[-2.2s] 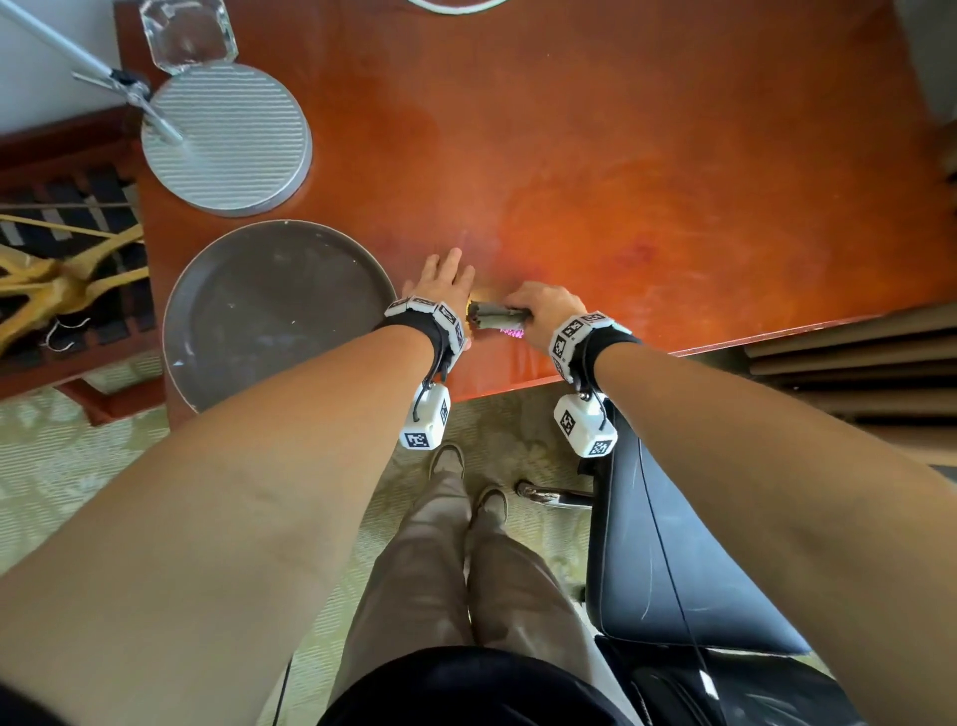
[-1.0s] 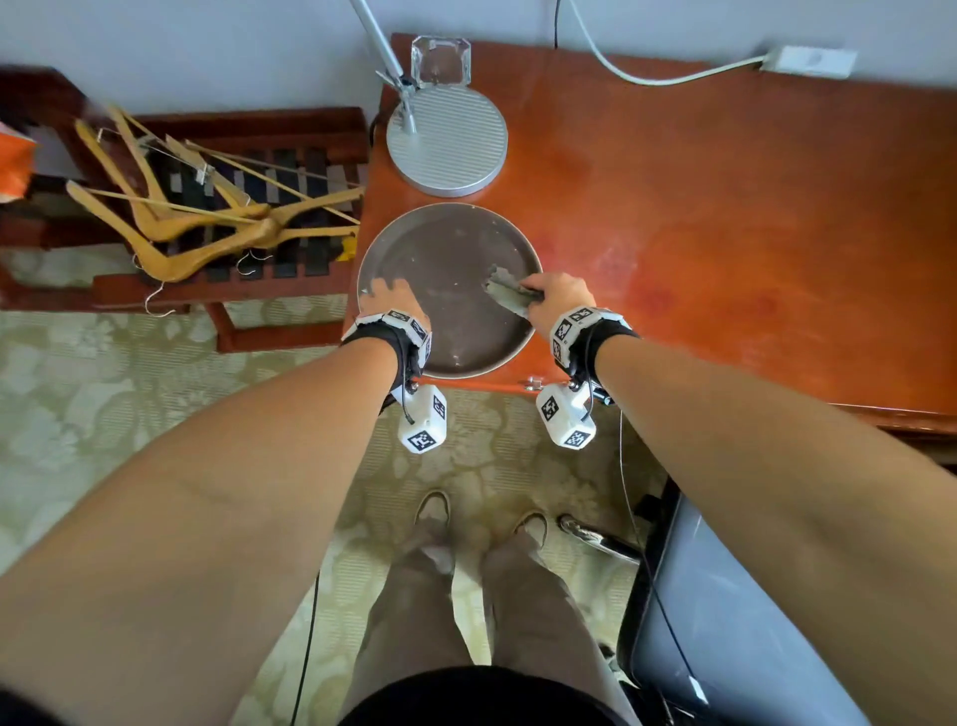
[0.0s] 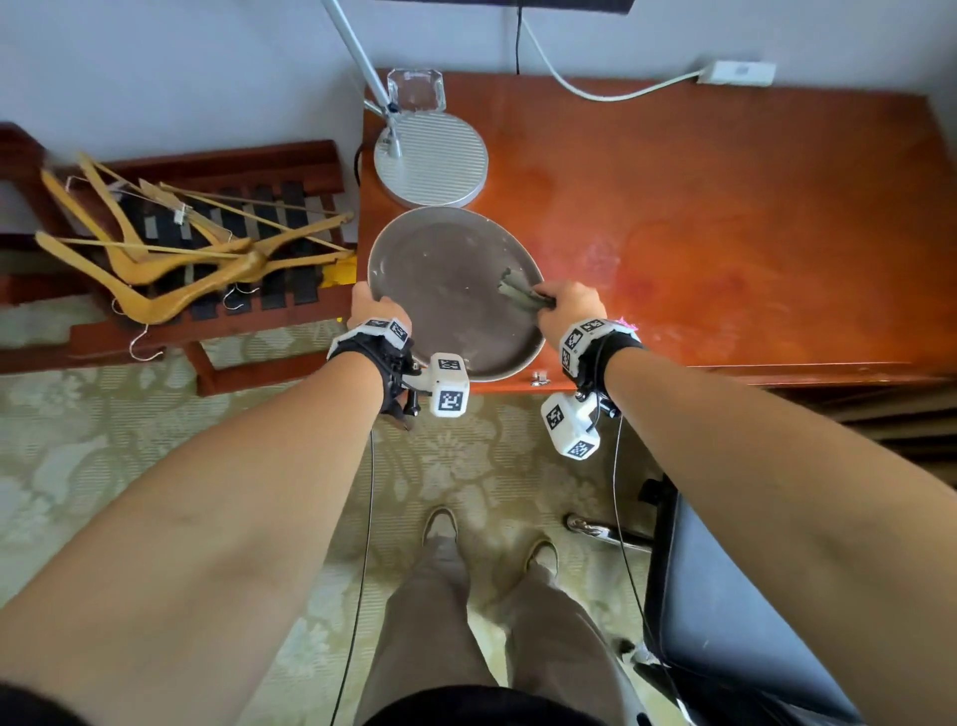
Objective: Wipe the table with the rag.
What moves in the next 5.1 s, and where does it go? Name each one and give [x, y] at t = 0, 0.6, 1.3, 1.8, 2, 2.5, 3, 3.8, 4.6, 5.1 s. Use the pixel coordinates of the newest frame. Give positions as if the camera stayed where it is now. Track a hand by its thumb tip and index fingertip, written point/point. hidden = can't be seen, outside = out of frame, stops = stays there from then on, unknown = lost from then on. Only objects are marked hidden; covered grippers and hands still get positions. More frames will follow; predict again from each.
grey-green rag: [523, 292] [695, 337] [695, 328] [666, 304] [634, 297] [619, 309] [626, 370] [668, 335] [530, 238] [489, 233]
round brown plate: [456, 293] [584, 410] [606, 466] [593, 462] [591, 461] [606, 462] [609, 459] [612, 409] [484, 293] [460, 294]
pink debris: [628, 326] [628, 326] [628, 326] [628, 326] [628, 326] [627, 327] [610, 412] [617, 363] [465, 235] [436, 235]
left hand: [379, 298]/[367, 291] [517, 384]/[513, 383] [554, 413]/[552, 429] [554, 402]/[545, 420] [554, 398]/[548, 414] [573, 394]/[566, 404] [581, 394]/[567, 399] [570, 345]/[549, 354] [427, 224]/[411, 239] [400, 226]/[393, 249]
right hand: [550, 309]/[525, 297] [719, 362]/[697, 338] [712, 353]/[696, 333] [691, 331]/[675, 306] [658, 312]/[639, 297] [647, 312]/[619, 305] [656, 373]/[641, 381] [691, 343]/[667, 334] [541, 243]/[526, 239] [499, 237]/[485, 233]

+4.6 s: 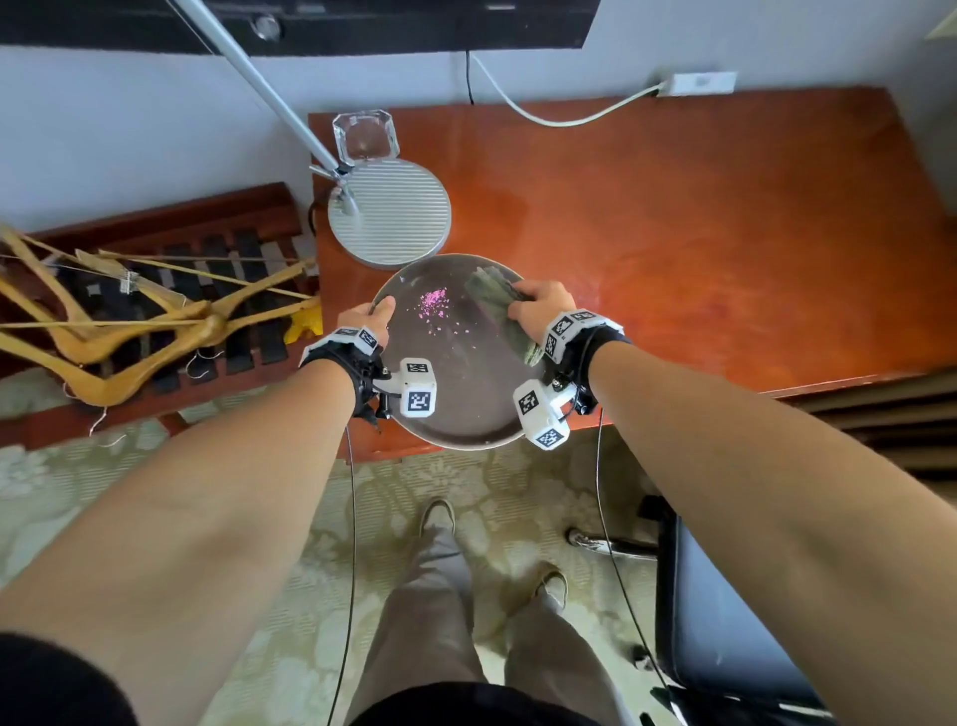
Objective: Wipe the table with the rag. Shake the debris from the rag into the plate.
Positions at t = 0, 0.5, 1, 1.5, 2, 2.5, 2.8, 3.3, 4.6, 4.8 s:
grey-green rag: [502, 305] [459, 299] [457, 300] [536, 255] [900, 296] outside outside hidden hidden hidden
round brown plate: [461, 352] [437, 351] [441, 352] [446, 362] [446, 362] hidden hidden hidden hidden hidden
pink debris: [434, 305] [402, 302] [407, 304] hidden hidden hidden hidden hidden hidden hidden
left hand: [392, 297]/[377, 308] [364, 295]/[360, 315] [365, 307]/[353, 313] [508, 222]/[521, 211] [908, 226]/[917, 207] outside unknown
right hand: [515, 310]/[499, 305] [470, 302]/[455, 297] [460, 303]/[442, 284] [555, 268]/[541, 205] [937, 306]/outside outside unknown

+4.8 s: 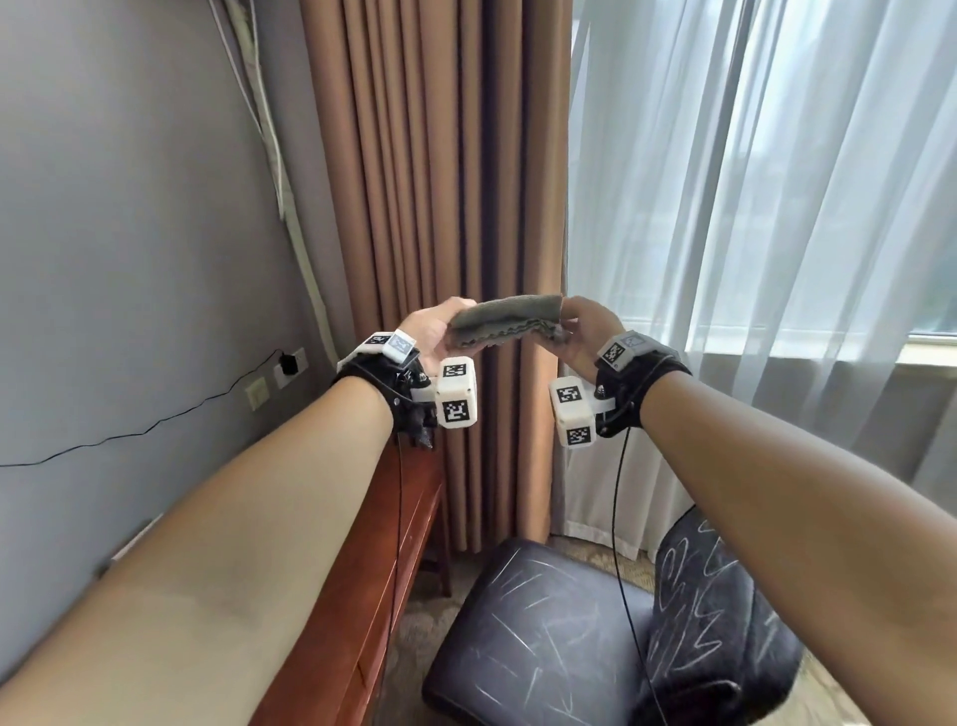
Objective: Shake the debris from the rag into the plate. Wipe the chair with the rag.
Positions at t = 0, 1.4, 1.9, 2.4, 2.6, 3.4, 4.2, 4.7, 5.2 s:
grey-green rag: [505, 319] [561, 444] [539, 505] [526, 537] [526, 534] [498, 564] [501, 551] [485, 578] [477, 583]
left hand: [471, 310]/[474, 319] [518, 428]/[519, 434] [492, 497]/[491, 500] [483, 550]/[481, 553] [490, 557]/[483, 561] [483, 572]/[478, 570] [476, 579]/[475, 577] [472, 583]/[472, 577] [470, 596]/[466, 593]
right hand: [553, 318]/[544, 309] [557, 447]/[557, 447] [539, 502]/[542, 498] [532, 542]/[531, 538] [534, 540]/[530, 534] [511, 564]/[498, 565] [511, 556]/[502, 555] [501, 576]/[485, 577] [492, 583]/[479, 586]

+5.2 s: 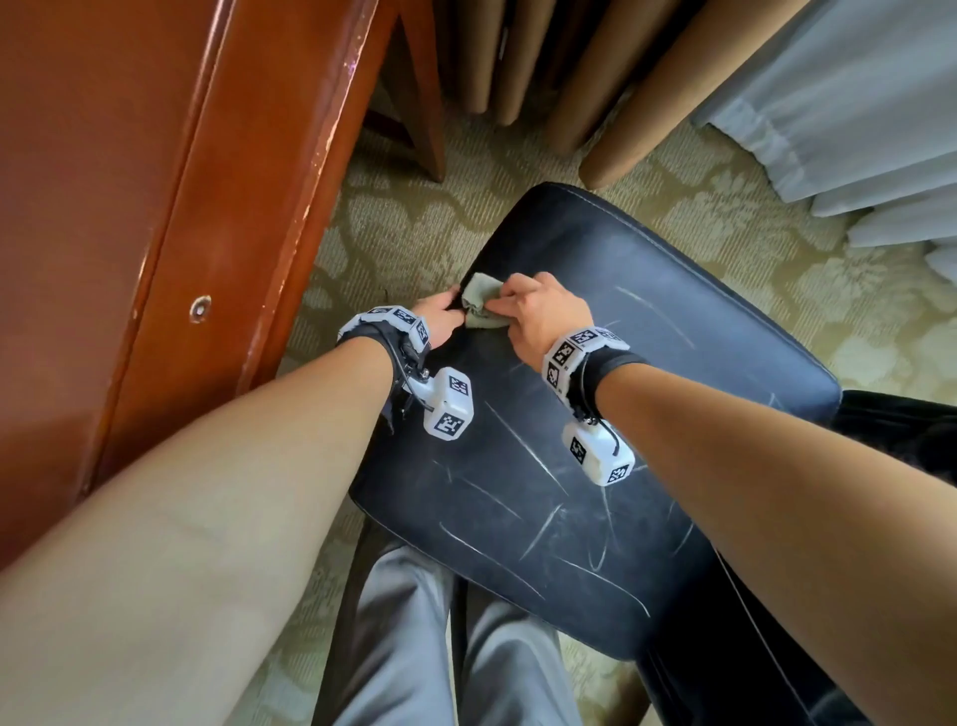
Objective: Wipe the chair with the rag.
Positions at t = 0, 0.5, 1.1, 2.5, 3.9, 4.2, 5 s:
grey-green rag: [483, 299] [515, 275] [495, 351] [630, 265] [609, 287] [549, 332] [750, 322]
left hand: [461, 310]/[456, 282] [458, 354]/[451, 297] [443, 356]/[442, 308] [491, 316]/[483, 270] [543, 293]/[560, 237] [520, 288]/[554, 238] [566, 305]/[558, 245]
right hand: [516, 315]/[485, 301] [549, 292]/[519, 269] [518, 335]/[488, 345] [650, 293]/[635, 256] [642, 312]/[609, 283] [580, 353]/[544, 336] [749, 352]/[761, 315]

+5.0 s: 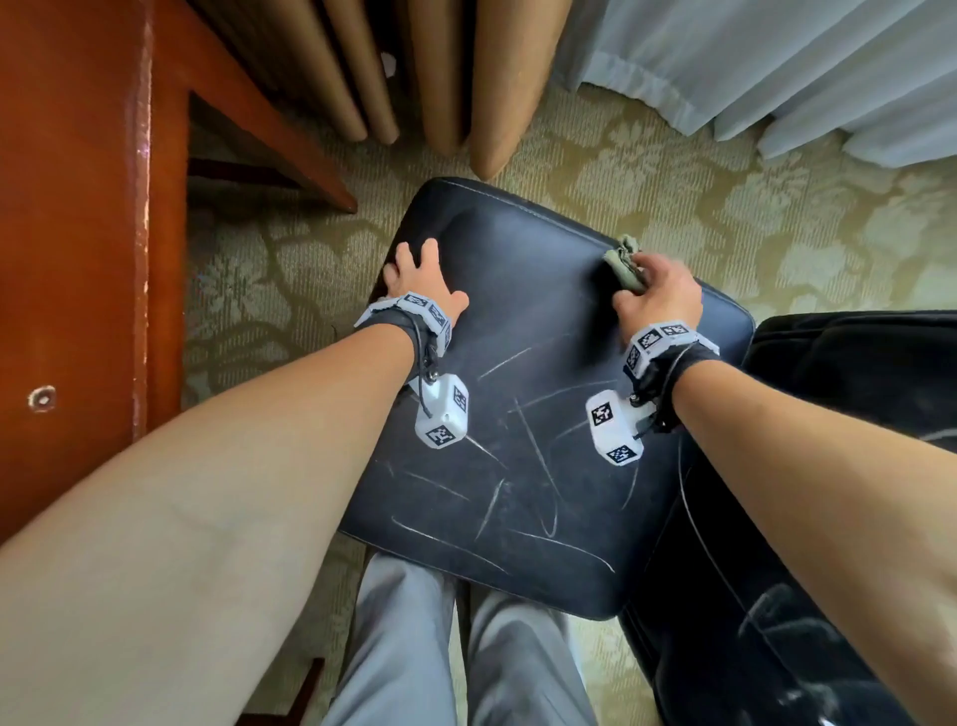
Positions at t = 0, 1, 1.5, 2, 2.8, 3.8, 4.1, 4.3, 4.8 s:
grey-green rag: [625, 265] [564, 286] [535, 304] [551, 317] [474, 384] [689, 347] [739, 353] [703, 330] [632, 320]
left hand: [453, 297]/[432, 244] [495, 304]/[501, 233] [495, 304]/[502, 233] [486, 307]/[501, 235] [428, 336]/[469, 277] [544, 318]/[569, 265] [564, 334]/[594, 277] [550, 335]/[591, 277] [547, 337]/[591, 278]
right hand: [631, 293]/[634, 256] [590, 319]/[568, 283] [560, 334]/[533, 309] [582, 338]/[550, 314] [504, 389]/[470, 381] [685, 378]/[697, 344] [726, 387]/[745, 354] [695, 369]/[702, 330] [647, 357]/[632, 320]

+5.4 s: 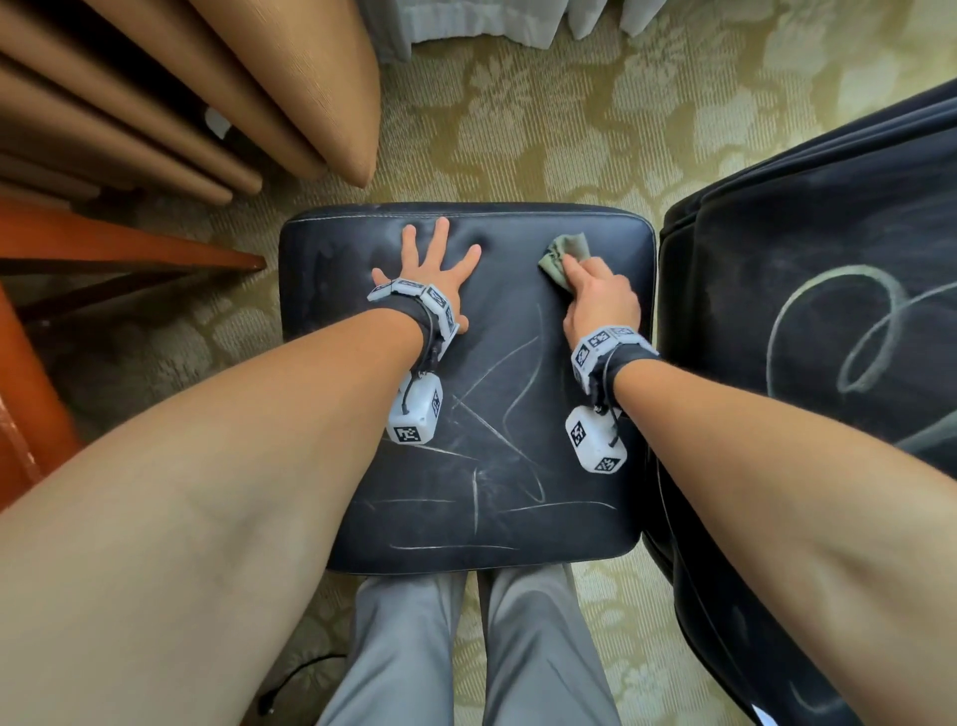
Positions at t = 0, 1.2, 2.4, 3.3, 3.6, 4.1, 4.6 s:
grey-green rag: [564, 259] [587, 298] [540, 327] [486, 319] [449, 373] [458, 412] [451, 440]
left hand: [458, 327]/[476, 252] [427, 358]/[450, 300] [417, 362]/[451, 302] [385, 400]/[406, 344] [390, 422]/[402, 360] [386, 429]/[399, 360] [383, 432]/[401, 362]
right hand: [581, 307]/[565, 258] [602, 348]/[590, 296] [568, 350]/[544, 324] [511, 343]/[492, 320] [483, 384]/[452, 375] [486, 401]/[454, 405] [480, 438]/[451, 438]

